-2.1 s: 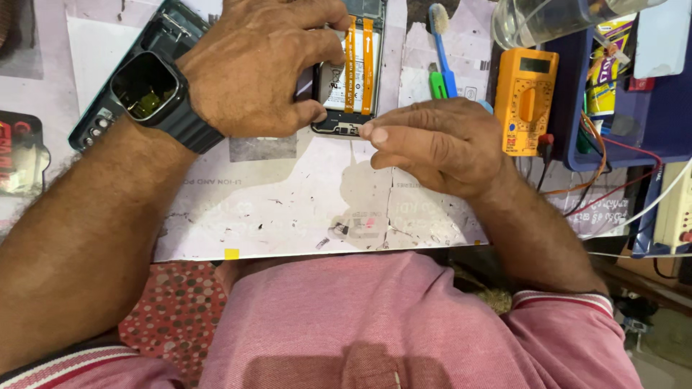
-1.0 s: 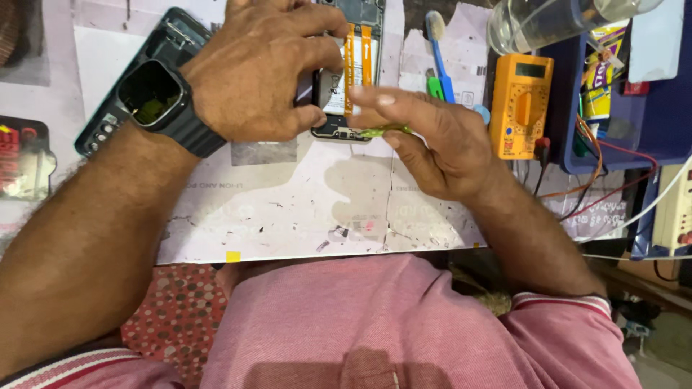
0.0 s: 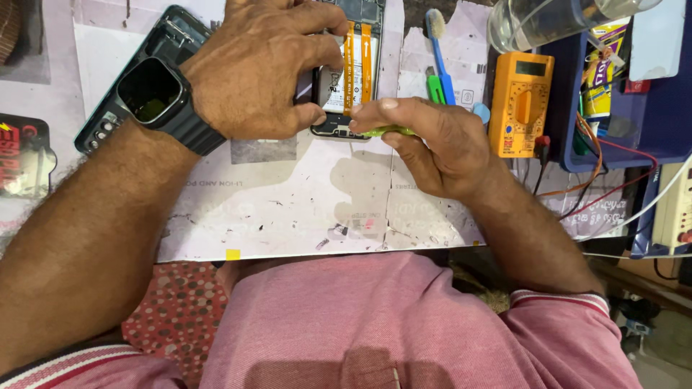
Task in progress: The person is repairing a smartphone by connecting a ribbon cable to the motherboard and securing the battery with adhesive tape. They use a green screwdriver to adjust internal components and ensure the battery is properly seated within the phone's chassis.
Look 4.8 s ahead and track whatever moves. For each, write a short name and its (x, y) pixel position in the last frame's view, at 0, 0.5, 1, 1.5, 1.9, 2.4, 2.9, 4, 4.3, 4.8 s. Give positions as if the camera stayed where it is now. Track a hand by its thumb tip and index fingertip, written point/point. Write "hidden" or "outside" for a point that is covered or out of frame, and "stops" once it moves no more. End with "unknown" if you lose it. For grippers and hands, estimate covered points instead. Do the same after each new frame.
green precision screwdriver: (391, 130) (384, 137) (391, 124) (384, 125) (386, 125) (384, 124) (385, 128) (374, 128) (373, 130) (370, 133)
right hand: (383, 137)/(386, 104) (378, 139)/(381, 112) (374, 129)/(388, 93) (376, 130)/(388, 93) (375, 131)/(387, 91) (374, 131)/(387, 90) (367, 132)/(383, 95) (368, 136)/(369, 98) (368, 143)/(340, 128) (363, 143)/(365, 108)

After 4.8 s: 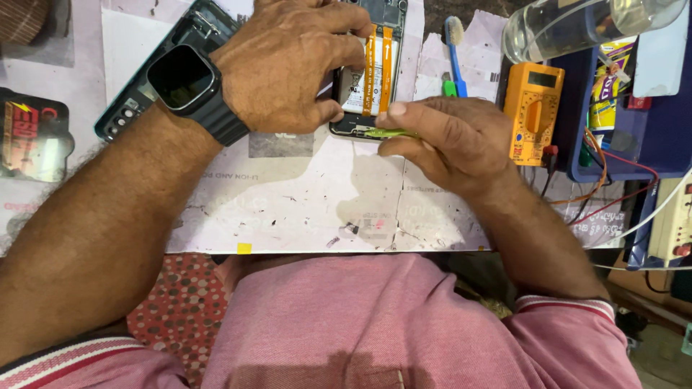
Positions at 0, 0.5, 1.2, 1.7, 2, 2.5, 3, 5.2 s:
green precision screwdriver: (394, 133) (379, 134) (380, 134) (381, 138) (379, 135) (388, 132) (383, 129) (318, 52)
left hand: (331, 110)/(359, 67) (330, 107)/(359, 68) (330, 108)/(360, 70) (331, 112)/(358, 72) (330, 111)/(359, 72) (330, 112)/(357, 70) (329, 114)/(358, 72) outside
right hand: (384, 143)/(392, 108) (375, 149)/(384, 108) (374, 151)/(381, 107) (390, 140)/(382, 110) (383, 140)/(386, 106) (378, 139)/(385, 100) (369, 140)/(381, 99) (321, 60)/outside

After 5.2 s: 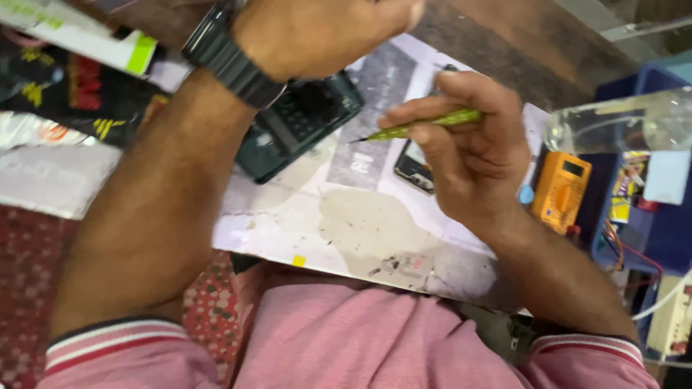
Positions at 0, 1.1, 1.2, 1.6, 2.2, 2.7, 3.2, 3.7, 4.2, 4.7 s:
green precision screwdriver: (422, 125) (521, 105) (516, 105) (550, 128) (546, 157) (551, 159) (544, 161) (547, 165) (542, 162) (533, 159)
left hand: (390, 7)/(393, 5) (440, 126)/(446, 114) (438, 125)/(442, 118) (454, 132)/(447, 120) (445, 154)/(442, 137) (444, 156)/(437, 139) (443, 151)/(434, 137) (441, 144)/(433, 134) (442, 138)/(429, 132) (442, 134)/(426, 132)
right hand: (419, 130)/(448, 82) (551, 96)/(563, 63) (549, 95)/(561, 62) (577, 121)/(604, 92) (550, 166)/(612, 136) (548, 168)/(627, 134) (539, 169)/(614, 136) (539, 170)/(623, 140) (535, 166)/(611, 136) (525, 161)/(598, 133)

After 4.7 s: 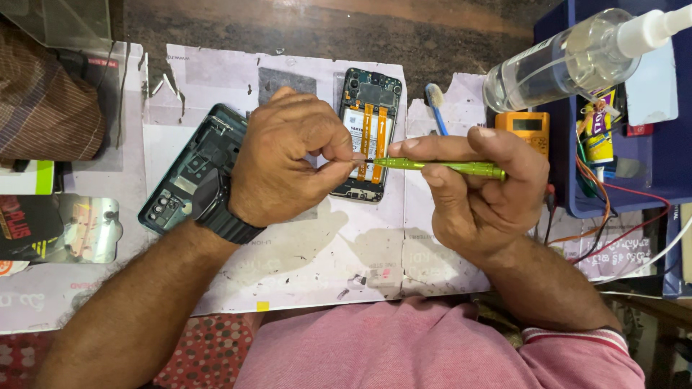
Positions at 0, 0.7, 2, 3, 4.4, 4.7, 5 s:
green precision screwdriver: (437, 165) (403, 188) (380, 187) (349, 195) (352, 191) stops
left hand: (356, 154)/(334, 160) (326, 151)/(332, 132) (333, 167)/(324, 147) (337, 170)/(350, 150) stops
right hand: (437, 164)/(482, 127) (400, 188)/(422, 157) (370, 191)/(377, 160) (357, 204)/(347, 179) (369, 191)/(346, 175) (353, 209)/(347, 179) (352, 205)/(343, 175)

